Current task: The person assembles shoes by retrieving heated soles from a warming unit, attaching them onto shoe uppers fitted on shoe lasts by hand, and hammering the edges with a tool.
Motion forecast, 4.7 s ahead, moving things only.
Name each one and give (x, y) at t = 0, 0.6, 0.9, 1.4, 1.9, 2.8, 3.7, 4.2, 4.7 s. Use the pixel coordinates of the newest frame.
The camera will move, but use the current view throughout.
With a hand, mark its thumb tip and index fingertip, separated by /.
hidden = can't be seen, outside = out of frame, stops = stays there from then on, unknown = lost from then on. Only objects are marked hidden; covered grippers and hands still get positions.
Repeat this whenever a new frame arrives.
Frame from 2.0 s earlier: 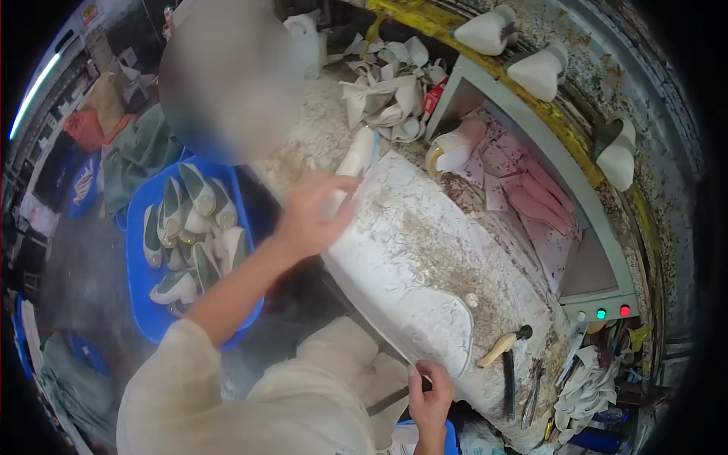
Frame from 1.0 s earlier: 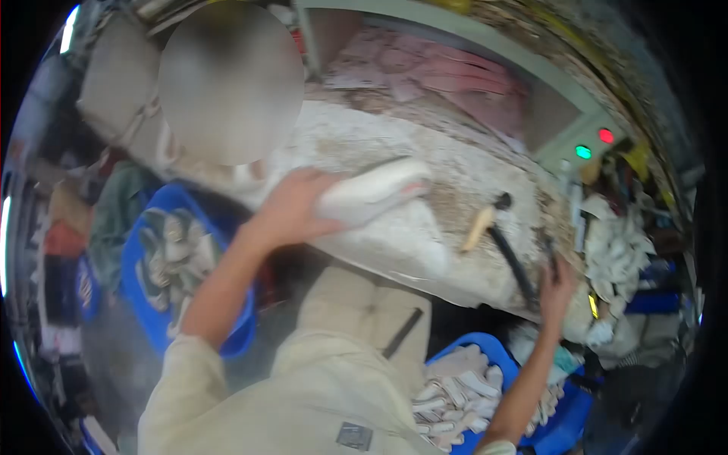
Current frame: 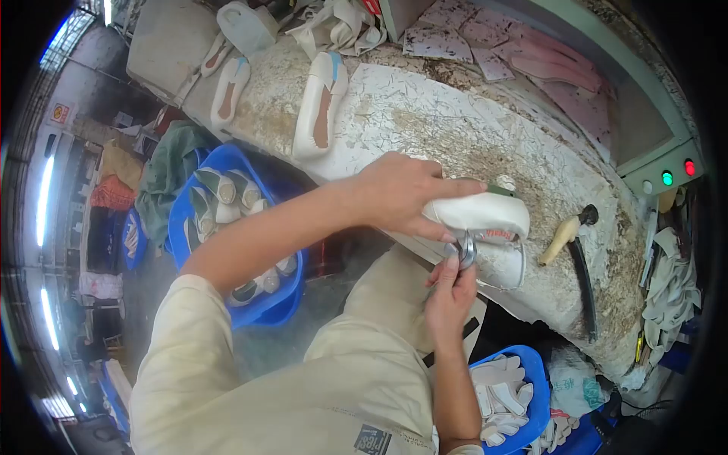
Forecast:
white shoe with red-lettered sole: (466, 214) (469, 206) (471, 212) (470, 218) (451, 241) (454, 234) (211, 140) (193, 109) (187, 98)
metal pliers: (462, 256) (464, 252) (458, 256) (478, 308) (560, 289) (588, 289) hidden hidden hidden
left hand: (445, 238)/(480, 186) (447, 242)/(480, 187) (451, 246)/(477, 190) (472, 242)/(480, 187) (432, 283)/(440, 221) (431, 271)/(442, 219) (222, 151)/(232, 124) unknown
right hand: (448, 256)/(442, 253) (454, 257)/(447, 254) (453, 258)/(431, 265) (473, 306)/(465, 306) (520, 289)/(540, 250) (564, 306)/(605, 272) (617, 287)/(638, 275) unknown

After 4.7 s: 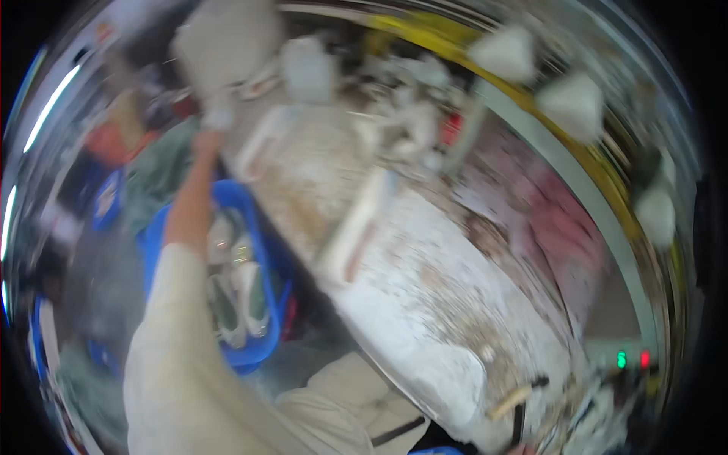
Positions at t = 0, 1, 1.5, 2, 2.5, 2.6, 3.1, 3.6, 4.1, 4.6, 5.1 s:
white gold-toed shoe on green last: (656, 205) (656, 205) (667, 198) (595, 317) (383, 431) (384, 433) (396, 436) (414, 427) (402, 425) (381, 437) outside
cream heeled shoe sole: hidden (583, 339) (532, 357) (532, 357) (532, 357) (532, 357) (532, 357) (532, 357) (526, 381) outside outside
cream heeled shoe sole: hidden hidden hidden hidden hidden hidden outside (565, 262) (566, 266) hidden hidden
left hand: (226, 135)/(214, 139) (583, 242)/(584, 216) (676, 250)/(675, 226) (613, 385)/(621, 337) (394, 439)/(406, 421) (395, 443)/(407, 424) (403, 444)/(417, 416) (409, 442)/(421, 416) (422, 405)/(432, 405) (407, 420)/(414, 418) outside/(414, 454)
right hand: (522, 440)/(531, 436) (575, 353)/(583, 339) (505, 426)/(534, 410) outside outside outside/(421, 454) outside (541, 286)/(556, 260) (532, 368)/(562, 352) outside outside

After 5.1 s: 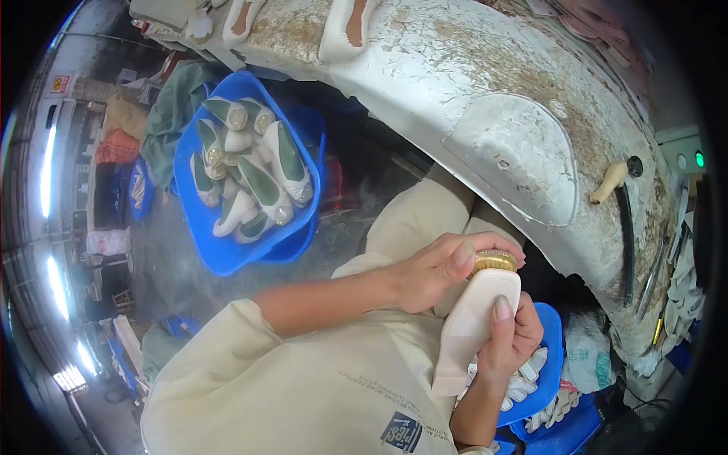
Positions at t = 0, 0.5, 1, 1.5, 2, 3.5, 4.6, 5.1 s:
white gold-toed shoe on green last: (478, 279) (483, 278) (476, 288) (464, 289) (450, 283) (437, 286) (518, 213) (491, 248)
cream heeled shoe sole: (475, 330) (477, 323) (467, 323) (454, 316) (443, 308) (419, 302) (515, 232) (488, 260)
left hand: (466, 252)/(516, 262) (463, 265)/(517, 255) (483, 269)/(507, 253) (475, 261)/(492, 249) (456, 238)/(469, 240) (427, 297)/(461, 257) (506, 226)/(513, 195) (487, 274)/(499, 208)
right hand: (502, 304)/(490, 303) (503, 294)/(493, 297) (483, 306)/(501, 296) (466, 290)/(485, 266) (464, 286)/(488, 275) (463, 334)/(495, 300) (502, 242)/(544, 203) (488, 284)/(513, 247)

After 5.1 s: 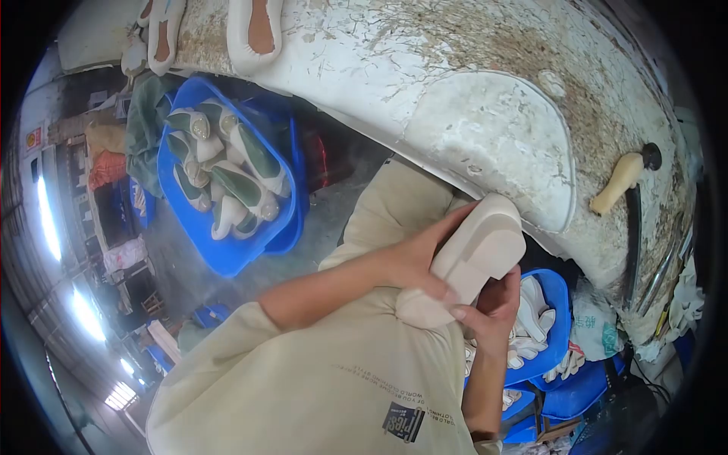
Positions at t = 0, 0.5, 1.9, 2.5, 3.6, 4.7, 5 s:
black hammer with cream wrapping: (629, 182) (629, 182) (583, 300) (527, 279) (467, 333) outside outside
white gold-toed shoe on green last: (464, 262) (484, 311) (455, 250) (471, 236) (455, 258) (516, 380) (504, 351)
cream heeled shoe sole: (466, 264) (490, 337) (442, 277) (470, 258) (438, 287) hidden hidden
left hand: (455, 298)/(478, 207) (457, 344)/(512, 256) (479, 261)/(474, 202) (474, 265)/(484, 192) (488, 252)/(479, 198) (513, 408)/(571, 431) (497, 397)/(541, 414)
right hand: (455, 308)/(494, 252) (556, 361)/(535, 281) (571, 271)/(578, 273) (493, 250)/(514, 263) (451, 311)/(463, 319) outside outside

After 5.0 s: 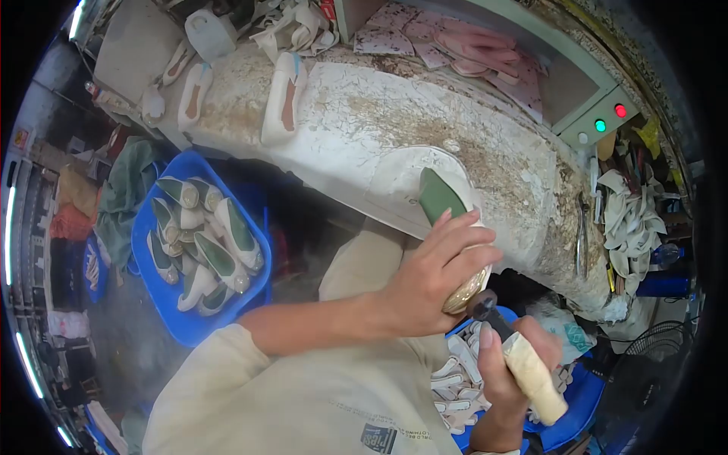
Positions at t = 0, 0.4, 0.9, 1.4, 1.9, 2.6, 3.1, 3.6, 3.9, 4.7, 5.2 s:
black hammer with cream wrapping: (519, 354) (518, 309) (483, 351) (491, 360) (520, 335) (485, 328) (498, 261) (518, 242) (546, 214) (526, 182) (526, 182)
white gold-toed shoe on green last: (454, 237) (437, 245) (429, 245) (442, 244) (453, 216) (439, 225) (448, 235) (444, 230) (436, 227) (424, 265) (406, 246)
cream heeled shoe sole: hidden (461, 228) (447, 234) (456, 231) (470, 200) (456, 209) (465, 213) (454, 206) (448, 200) (420, 228) hidden
left hand: (474, 296)/(500, 256) (437, 305)/(459, 269) (433, 280)/(431, 262) (467, 252)/(467, 266) (476, 206)/(484, 229) (440, 251)/(437, 244) (426, 265)/(425, 251) (420, 255)/(424, 251) (404, 245)/(426, 248) (404, 276)/(408, 218) (393, 264)/(392, 218)
right hand: (481, 337)/(504, 344) (474, 288)/(493, 310) (457, 337)/(458, 338) (463, 355)/(465, 349) (505, 317)/(487, 328) (452, 299)/(458, 315) (452, 226)/(463, 244) (489, 211)/(484, 231) (511, 192)/(517, 192) (435, 245)/(445, 239) (462, 244)/(449, 236)

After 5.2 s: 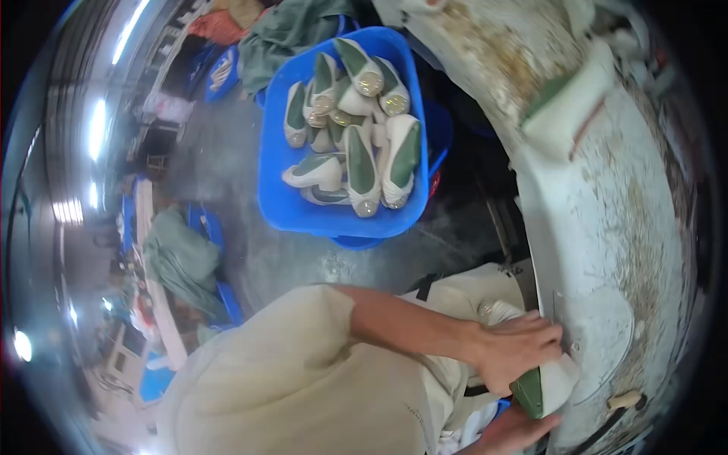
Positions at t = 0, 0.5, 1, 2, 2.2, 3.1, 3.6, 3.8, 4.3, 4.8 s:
white gold-toed shoe on green last: (532, 362) (289, 102) (280, 102) stops
white lasted shoe with blue tape: hidden hidden hidden hidden hidden hidden hidden hidden (511, 450) (498, 429)
left hand: (511, 381)/(553, 350) (278, 84)/(274, 93) (590, 305)/(602, 279) unknown
right hand: (555, 415)/(559, 387) (519, 414)/(516, 400) unknown

